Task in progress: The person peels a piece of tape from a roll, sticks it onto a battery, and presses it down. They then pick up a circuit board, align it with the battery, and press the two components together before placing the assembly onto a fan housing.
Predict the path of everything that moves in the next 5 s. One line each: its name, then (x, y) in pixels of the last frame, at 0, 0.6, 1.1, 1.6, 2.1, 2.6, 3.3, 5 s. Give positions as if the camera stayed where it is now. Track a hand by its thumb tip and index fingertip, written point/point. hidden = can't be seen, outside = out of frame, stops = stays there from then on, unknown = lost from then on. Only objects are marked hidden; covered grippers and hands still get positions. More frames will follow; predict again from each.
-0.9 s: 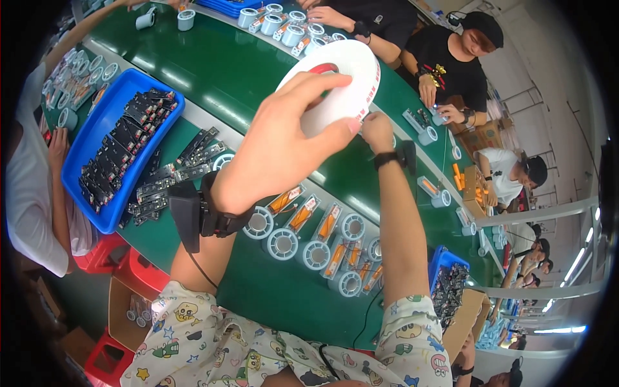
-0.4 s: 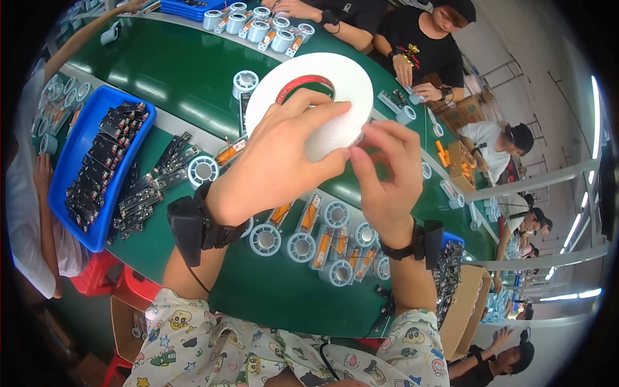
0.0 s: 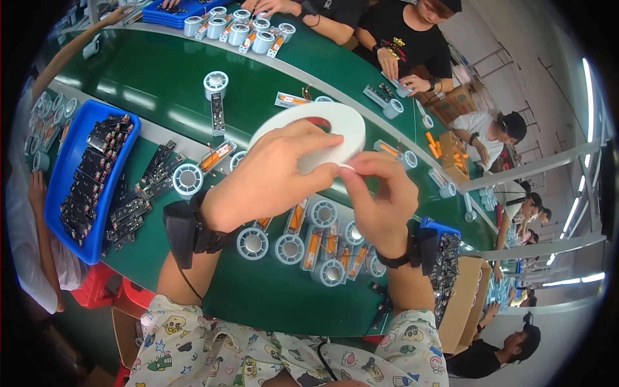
white tape roll with red core: (308, 138) (299, 114) (289, 111) (300, 113) (317, 127) (327, 146) (315, 122) (307, 112)
left hand: (324, 174)/(336, 139) (322, 142)/(320, 106) (315, 138)/(312, 102) (322, 153)/(329, 103) (348, 180)/(355, 129) (349, 187)/(361, 146) (317, 160)/(331, 121) (331, 158)/(328, 119)
right hand: (344, 177)/(358, 167) (381, 134)/(390, 129) (368, 133)/(378, 130) (353, 143)/(361, 118) (362, 178)/(374, 178) (371, 183)/(387, 164) (414, 142)/(419, 139) (395, 139)/(397, 138)

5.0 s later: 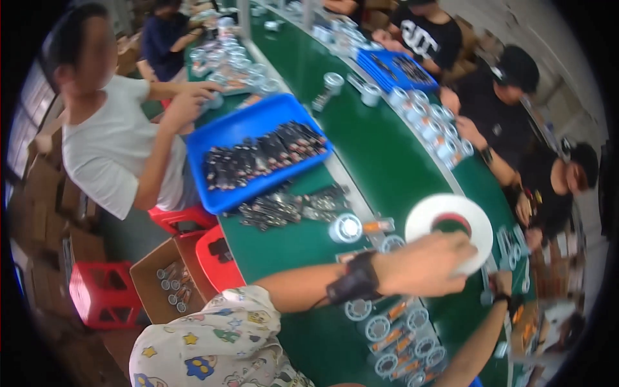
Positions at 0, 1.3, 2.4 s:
white tape roll with red core: (449, 232) (453, 232) (464, 291)
left hand: (447, 274)/(459, 244) (461, 284)/(472, 253) (438, 317)/(475, 301)
right hand: (478, 275)/(480, 275) (485, 303)/(487, 304) (446, 329)/(458, 331)

